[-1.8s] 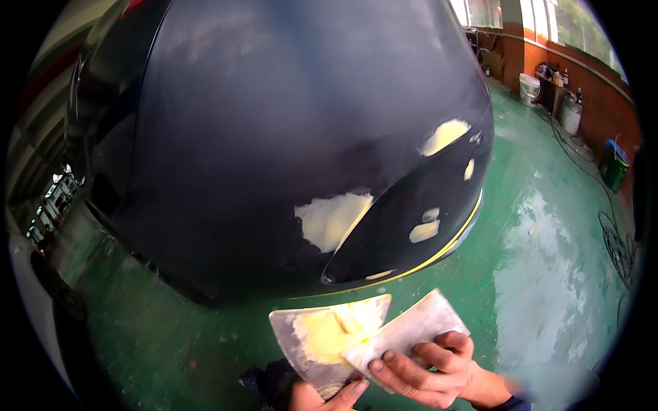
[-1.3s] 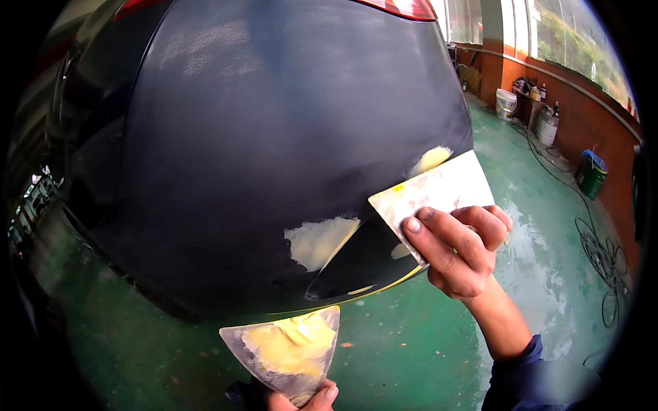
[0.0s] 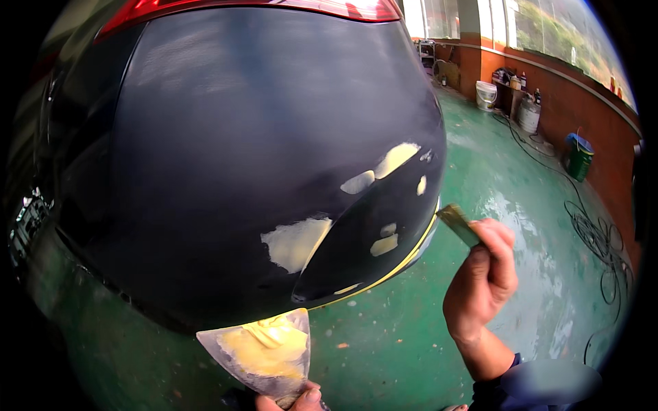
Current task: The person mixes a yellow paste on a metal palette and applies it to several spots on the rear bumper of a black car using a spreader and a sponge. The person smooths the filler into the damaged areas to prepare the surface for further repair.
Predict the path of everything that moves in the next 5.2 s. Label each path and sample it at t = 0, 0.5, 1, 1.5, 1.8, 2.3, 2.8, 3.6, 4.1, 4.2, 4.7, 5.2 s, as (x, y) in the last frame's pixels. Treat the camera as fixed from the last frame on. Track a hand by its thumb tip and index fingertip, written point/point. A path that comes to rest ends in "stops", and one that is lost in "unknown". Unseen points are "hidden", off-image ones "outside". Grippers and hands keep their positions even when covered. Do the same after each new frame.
triangular metal putty knife with yellow filler: (263, 351) (251, 353) stops
rectangular metal spreader: (460, 226) (451, 267) (417, 227) (423, 214) (420, 214) (429, 210) (413, 226) (416, 224) (417, 238) (416, 226) (425, 247) (422, 238)
left hand: (313, 396)/(318, 403) (296, 401)/outside (293, 400)/outside (287, 397)/outside (291, 396)/outside (289, 400)/outside (291, 402)/(301, 407) (291, 400)/outside (291, 399)/outside (292, 400)/outside (287, 400)/(299, 406) (287, 400)/(300, 404)
right hand: (474, 252)/(473, 234) (456, 291)/(457, 273) (391, 253)/(387, 248) (404, 242)/(399, 238) (408, 250)/(401, 232) (407, 242)/(402, 234) (392, 253)/(386, 247) (403, 257)/(395, 243) (408, 271)/(401, 256) (402, 261)/(395, 247) (415, 278)/(413, 259) (426, 273)/(416, 248)

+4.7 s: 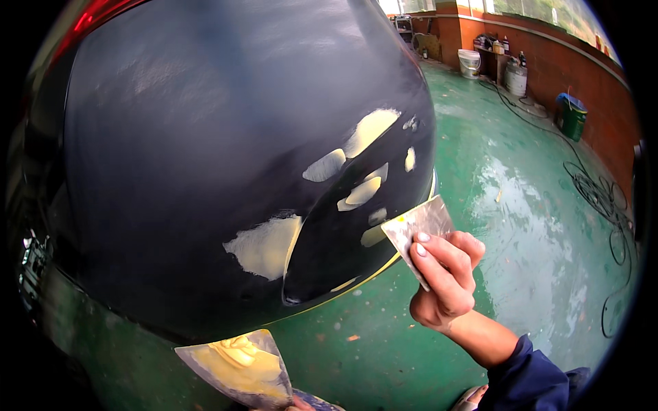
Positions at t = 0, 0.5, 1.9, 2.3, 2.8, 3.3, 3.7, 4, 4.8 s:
triangular metal putty knife with yellow filler: (242, 366) (243, 365) (189, 376) (190, 374) (271, 358) (225, 350) (159, 378) (149, 376) (150, 375)
rectangular metal spreader: (419, 232) (415, 222) (380, 344) (365, 322) (346, 357) (326, 353) (336, 313) (335, 300) (335, 297)
left hand: outside outside outside outside (307, 404)/(300, 394) (280, 400)/(270, 388) outside/(210, 407) outside outside/(200, 410)
right hand: (413, 267)/(407, 248) (424, 260)/(409, 234) (391, 342)/(386, 336) (378, 327)/(376, 322) (340, 384)/(340, 368) (345, 374)/(341, 355) (340, 323)/(343, 310) (329, 312)/(337, 301) (327, 313)/(339, 299)

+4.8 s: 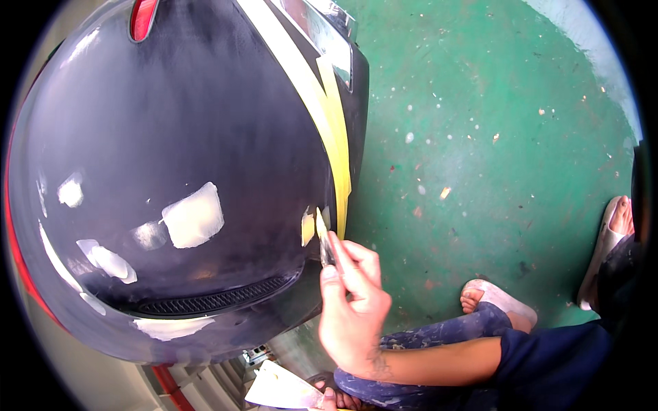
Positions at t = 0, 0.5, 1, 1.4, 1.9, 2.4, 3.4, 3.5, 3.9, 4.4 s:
triangular metal putty knife with yellow filler: (280, 388) (279, 389) (279, 389) (277, 387) (277, 384) (291, 366) (343, 318) (342, 316) (367, 341) (270, 375)
rectangular metal spreader: (325, 238) (326, 213) (330, 207) (340, 214) (326, 194) (382, 258) (423, 276) (422, 283) (382, 341) (325, 324)
yellow rubber spreader: hidden hidden hidden hidden hidden hidden (391, 387) (390, 388) (384, 390) (377, 391)
left hand: (340, 388)/(334, 385) (336, 391)/(332, 390) (333, 392)/(331, 391) (332, 390)/(331, 391) (329, 389)/(329, 391) (309, 386)/(338, 406) (395, 357)/(395, 349) (389, 358)/(390, 352) (401, 380)/(401, 369) (339, 368)/(347, 384)
right hand: (329, 268)/(334, 235) (315, 251)/(328, 214) (333, 241)/(342, 203) (341, 246)/(348, 206) (318, 246)/(332, 201) (410, 278)/(384, 251) (428, 332)/(411, 321) (434, 330)/(411, 327) (410, 342)/(380, 332) (391, 395)/(381, 372)

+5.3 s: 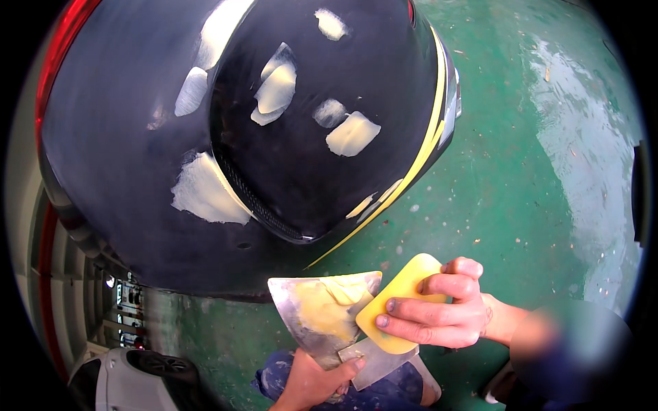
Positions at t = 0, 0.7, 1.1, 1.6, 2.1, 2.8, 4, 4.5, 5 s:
triangular metal putty knife with yellow filler: (323, 311) (251, 312) (241, 324) (247, 323) (243, 322) (268, 334) (201, 325) (206, 324) (204, 319)
rectangular metal spreader: (378, 362) (334, 337) (335, 343) (342, 340) (342, 340) (387, 374) (336, 364) (327, 360) (323, 357)
yellow rubber spreader: (403, 304) (440, 229) (425, 199) (430, 162) (442, 180) (390, 271) (357, 243) (431, 167) (368, 234)
left hand: (360, 372)/(354, 344) (319, 361)/(308, 347) (311, 371)/(297, 360) (331, 379)/(312, 356) (342, 389)/(324, 357) (323, 396)/(307, 365) (269, 381)/(265, 365) (261, 380)/(255, 360) (279, 367)/(272, 356)
right hand: (401, 317)/(385, 318) (434, 244)/(430, 224) (431, 208)/(420, 204) (439, 171)/(426, 167) (444, 189)/(440, 172) (416, 272)/(397, 257) (365, 256)/(359, 234) (438, 190)/(435, 159) (372, 250)/(368, 225)

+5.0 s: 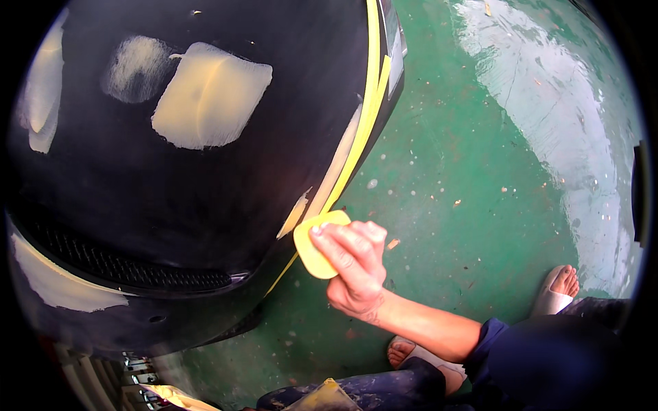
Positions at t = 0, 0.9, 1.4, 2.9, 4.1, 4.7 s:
triangular metal putty knife with yellow filler: (177, 398) (270, 363) (232, 370) (221, 380) (216, 386) (213, 383)
rectangular metal spreader: (324, 398) (345, 401) (329, 375) (334, 380) (328, 384) (328, 383)
yellow rubber spreader: (322, 244) (351, 341) (386, 254) (335, 222) (327, 233) (381, 151)
left hand: outside (339, 408)/(322, 380) outside/(286, 386) outside outside outside
right hand: (334, 260)/(317, 234) (358, 355)/(331, 366) (391, 266)/(378, 248) (347, 239)/(332, 210) (343, 253)/(321, 225) (395, 182)/(385, 135)

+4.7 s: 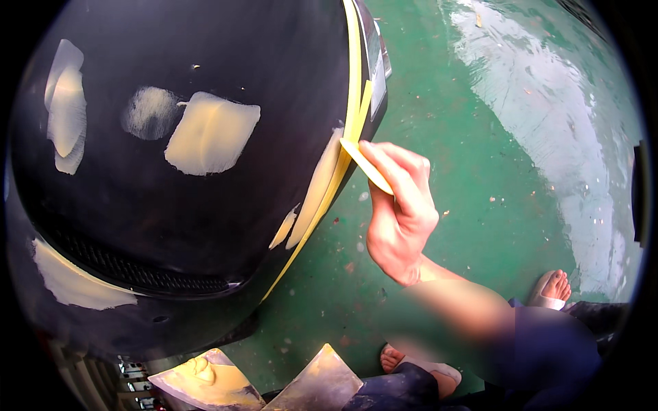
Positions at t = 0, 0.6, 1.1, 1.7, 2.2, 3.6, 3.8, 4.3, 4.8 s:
triangular metal putty knife with yellow filler: (209, 381) (207, 384) (206, 384) (236, 369) (222, 375) (222, 368) (220, 369) (224, 366) (298, 366)
rectangular metal spreader: (319, 383) (318, 384) (317, 384) (321, 378) (318, 380) (318, 375) (318, 375) (319, 374) (376, 405)
yellow rubber spreader: (366, 166) (365, 168) (318, 240) (368, 260) (318, 234) (355, 190) (358, 157) (324, 271) (346, 324)
left hand: outside outside outside (289, 406)/(282, 400) outside/(295, 402) outside/(319, 402) outside/(320, 402) outside/(329, 401) outside/(329, 394)
right hand: (380, 195)/(368, 152) (377, 197)/(366, 157) (323, 258)/(312, 233) (372, 265)/(358, 242) (342, 250)/(322, 220) (373, 211)/(357, 174) (377, 181)/(363, 141) (345, 284)/(321, 271) (354, 335)/(328, 321)

